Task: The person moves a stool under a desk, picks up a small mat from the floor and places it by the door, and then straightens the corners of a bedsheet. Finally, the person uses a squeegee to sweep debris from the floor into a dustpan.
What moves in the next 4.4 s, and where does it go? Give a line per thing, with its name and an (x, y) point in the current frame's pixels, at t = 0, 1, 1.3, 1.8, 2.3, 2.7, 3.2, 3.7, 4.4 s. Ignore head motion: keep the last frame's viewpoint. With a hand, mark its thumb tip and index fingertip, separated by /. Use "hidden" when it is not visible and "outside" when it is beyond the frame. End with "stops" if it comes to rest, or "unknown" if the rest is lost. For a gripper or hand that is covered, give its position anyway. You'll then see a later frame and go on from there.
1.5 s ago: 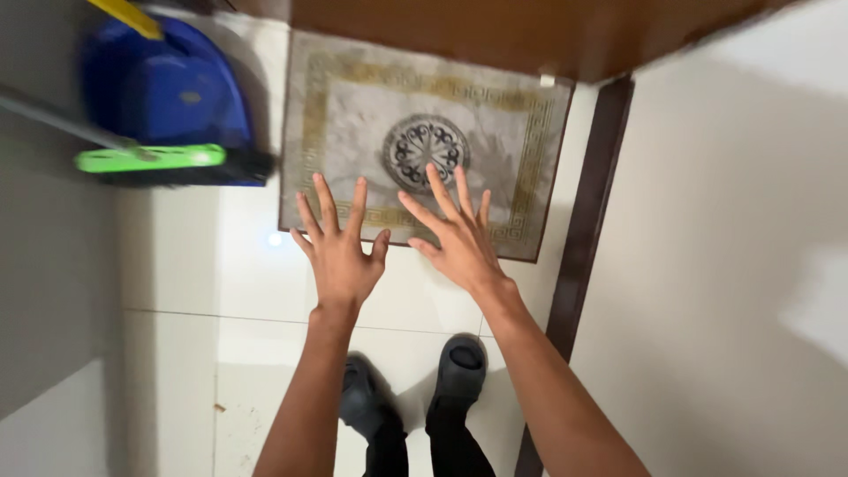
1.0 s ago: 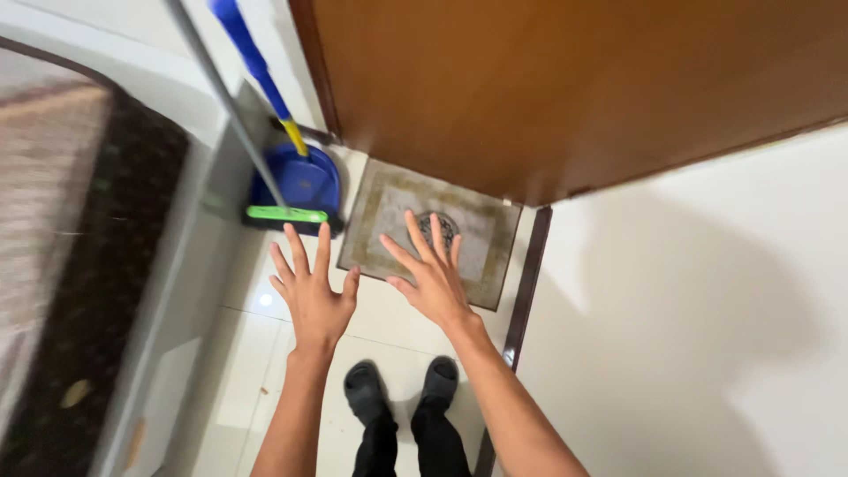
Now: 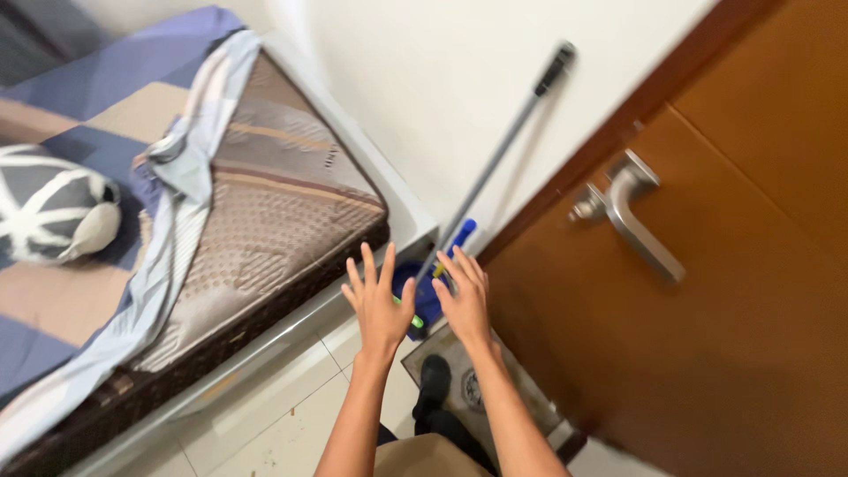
blue geometric patterned bedsheet: (126, 146) (126, 146) (126, 146) (126, 146) (126, 146) (126, 146) (1, 214) (13, 227) (67, 250)
left hand: (413, 283)/(393, 245) (171, 306)/(131, 288) (151, 310)/(112, 295) (149, 290)/(113, 281) (173, 279)/(137, 269) (167, 264)/(134, 256) (163, 268)/(161, 269) (178, 280)/(174, 278) (230, 307)/(229, 303)
right hand: (435, 282)/(441, 254) (203, 285)/(188, 260) (178, 289)/(162, 269) (169, 269)/(152, 256) (171, 248)/(155, 239) (161, 232)/(133, 228) (181, 226)/(161, 227) (200, 243)/(184, 238) (252, 267)/(237, 258)

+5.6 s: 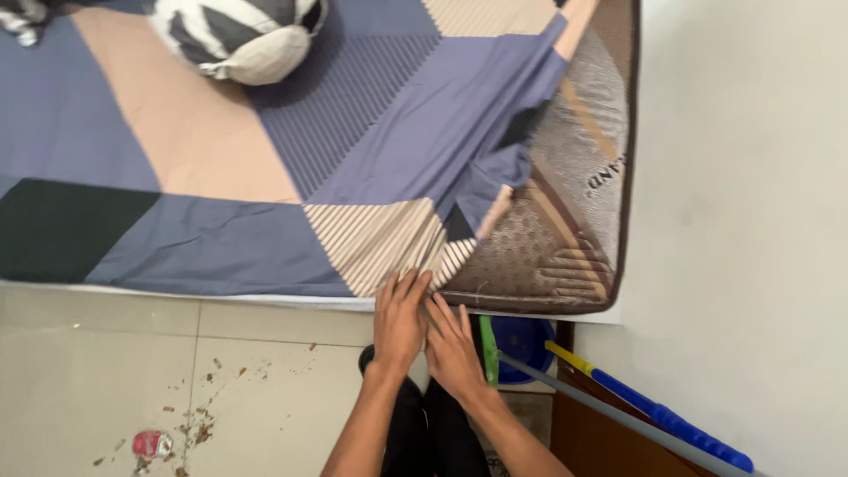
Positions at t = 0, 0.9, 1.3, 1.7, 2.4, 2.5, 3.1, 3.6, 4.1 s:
blue geometric patterned bedsheet: (272, 159) (341, 146) (374, 145) (416, 154) (449, 171) (452, 176) (481, 180) (474, 182) (449, 179)
left hand: (411, 307)/(422, 273) (480, 312)/(475, 297) (498, 325)/(491, 315) (503, 326)/(503, 302) (517, 339)/(524, 315) (521, 336)/(524, 314) (538, 319)/(538, 300) (532, 312)/(533, 307) (532, 328)/(539, 318)
right hand: (433, 342)/(417, 314) (527, 217)/(513, 213) (543, 220)/(534, 215) (609, 268)/(597, 267) (587, 306)/(594, 306) (580, 309)/(585, 307) (610, 304)/(609, 302) (604, 302)/(603, 304) (586, 296)/(590, 295)

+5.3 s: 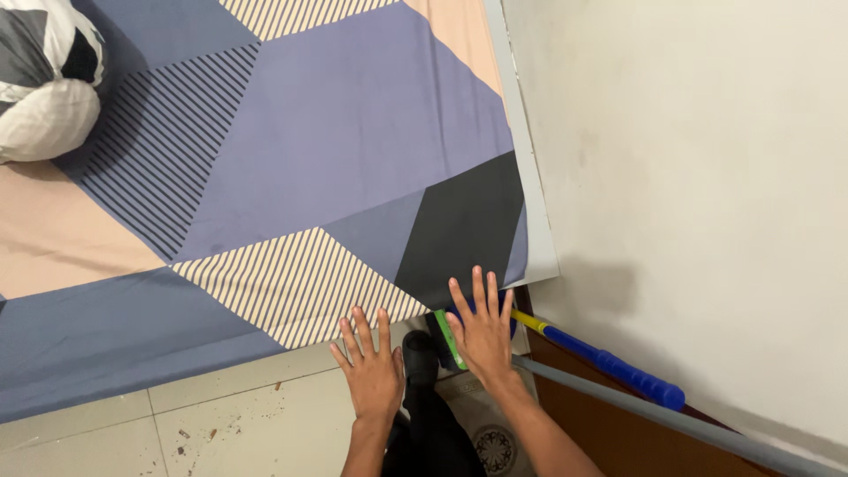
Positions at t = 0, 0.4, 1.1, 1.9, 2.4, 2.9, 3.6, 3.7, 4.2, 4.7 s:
green broom with long grey handle: (636, 407) (636, 407) (636, 407) (770, 353) (603, 348) (359, 431) outside outside outside outside
blue dustpan with upright handle: (509, 318) (509, 318) (509, 318) (509, 318) (520, 388) (389, 411) (325, 420) (324, 412) (312, 434) outside
left hand: (396, 348)/(379, 309) (392, 387)/(395, 345) outside outside/(752, 445) outside outside outside outside outside outside
right hand: (447, 314)/(452, 279) (459, 349)/(463, 312) outside (678, 446)/(686, 407) (628, 472)/(616, 454) outside outside outside outside outside

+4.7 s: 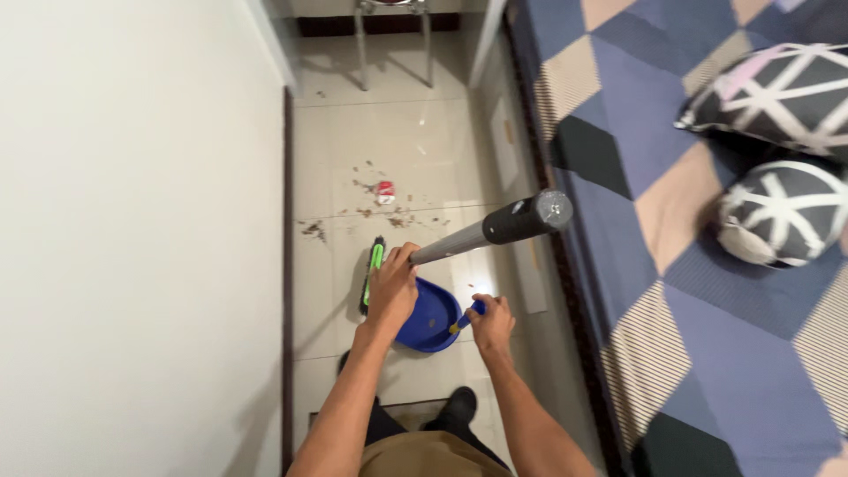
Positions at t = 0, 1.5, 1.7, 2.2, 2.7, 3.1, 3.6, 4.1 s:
green broom with long grey handle: (448, 246) (376, 214) (409, 227) (480, 302) outside outside outside outside
blue dustpan with upright handle: (429, 318) (362, 301) stops
left hand: (414, 267)/(418, 256) (366, 259)/(356, 246) (384, 272)/(379, 259) (449, 342)/(442, 324) outside outside outside outside
right hand: (468, 312)/(475, 298) (378, 255)/(382, 224) (386, 265)/(390, 228) (435, 344)/(451, 310) outside outside outside outside

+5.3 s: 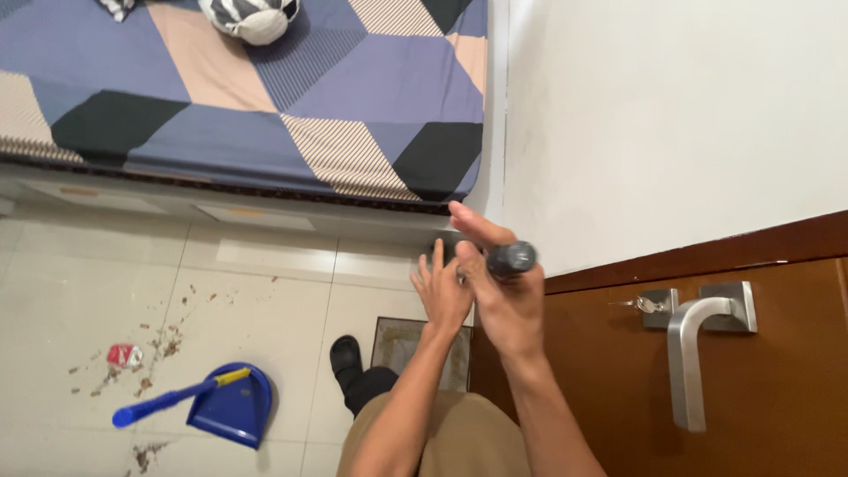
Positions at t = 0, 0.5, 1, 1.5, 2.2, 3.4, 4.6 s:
green broom with long grey handle: (490, 265) (377, 299) (326, 313) (240, 362) (184, 393) (144, 274) outside
left hand: (471, 274)/(466, 256) (361, 301)/(358, 288) (358, 337)/(348, 311) (260, 345)/(255, 325) (225, 363)/(222, 350) (208, 263)/(193, 253) outside
right hand: (464, 250)/(466, 217) (386, 301)/(385, 270) (233, 355)/(226, 316) (183, 417)/(183, 359) outside/(53, 437) (12, 282)/outside outside

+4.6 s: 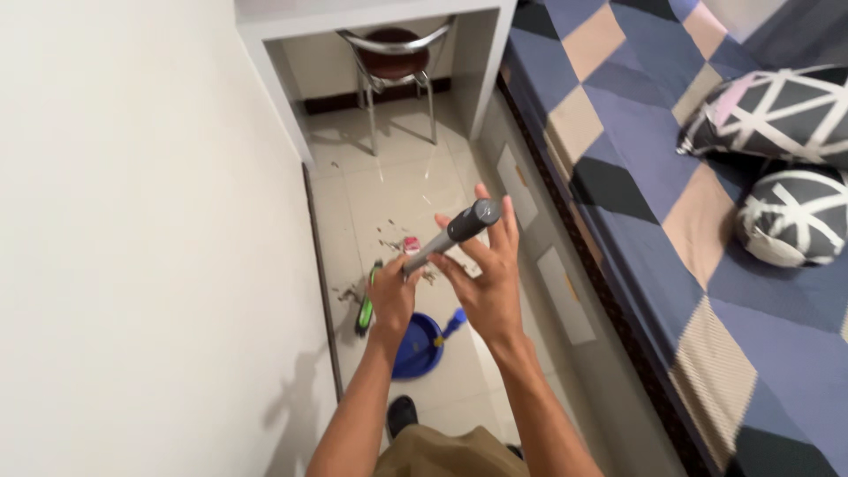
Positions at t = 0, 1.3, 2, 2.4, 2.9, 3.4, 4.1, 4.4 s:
green broom with long grey handle: (427, 252) (369, 275) (357, 289) (374, 262) (424, 264) (488, 285) (535, 304) (551, 304)
blue dustpan with upright handle: (419, 346) (419, 346) (395, 304) (407, 319) (446, 325) (495, 342) (543, 348) (555, 341)
left hand: (423, 270)/(416, 260) (368, 283)/(365, 273) (353, 284)/(355, 273) (372, 276)/(371, 262) (424, 282)/(421, 270) (487, 295)/(490, 277) (541, 306)/(541, 298) (555, 306)/(554, 300)
right hand: (433, 259)/(440, 220) (419, 304)/(417, 278) (440, 313)/(429, 297) (450, 314)/(439, 295) (495, 328)/(489, 312) (554, 347)/(552, 330) (599, 364)/(599, 349) (613, 361)/(615, 348)

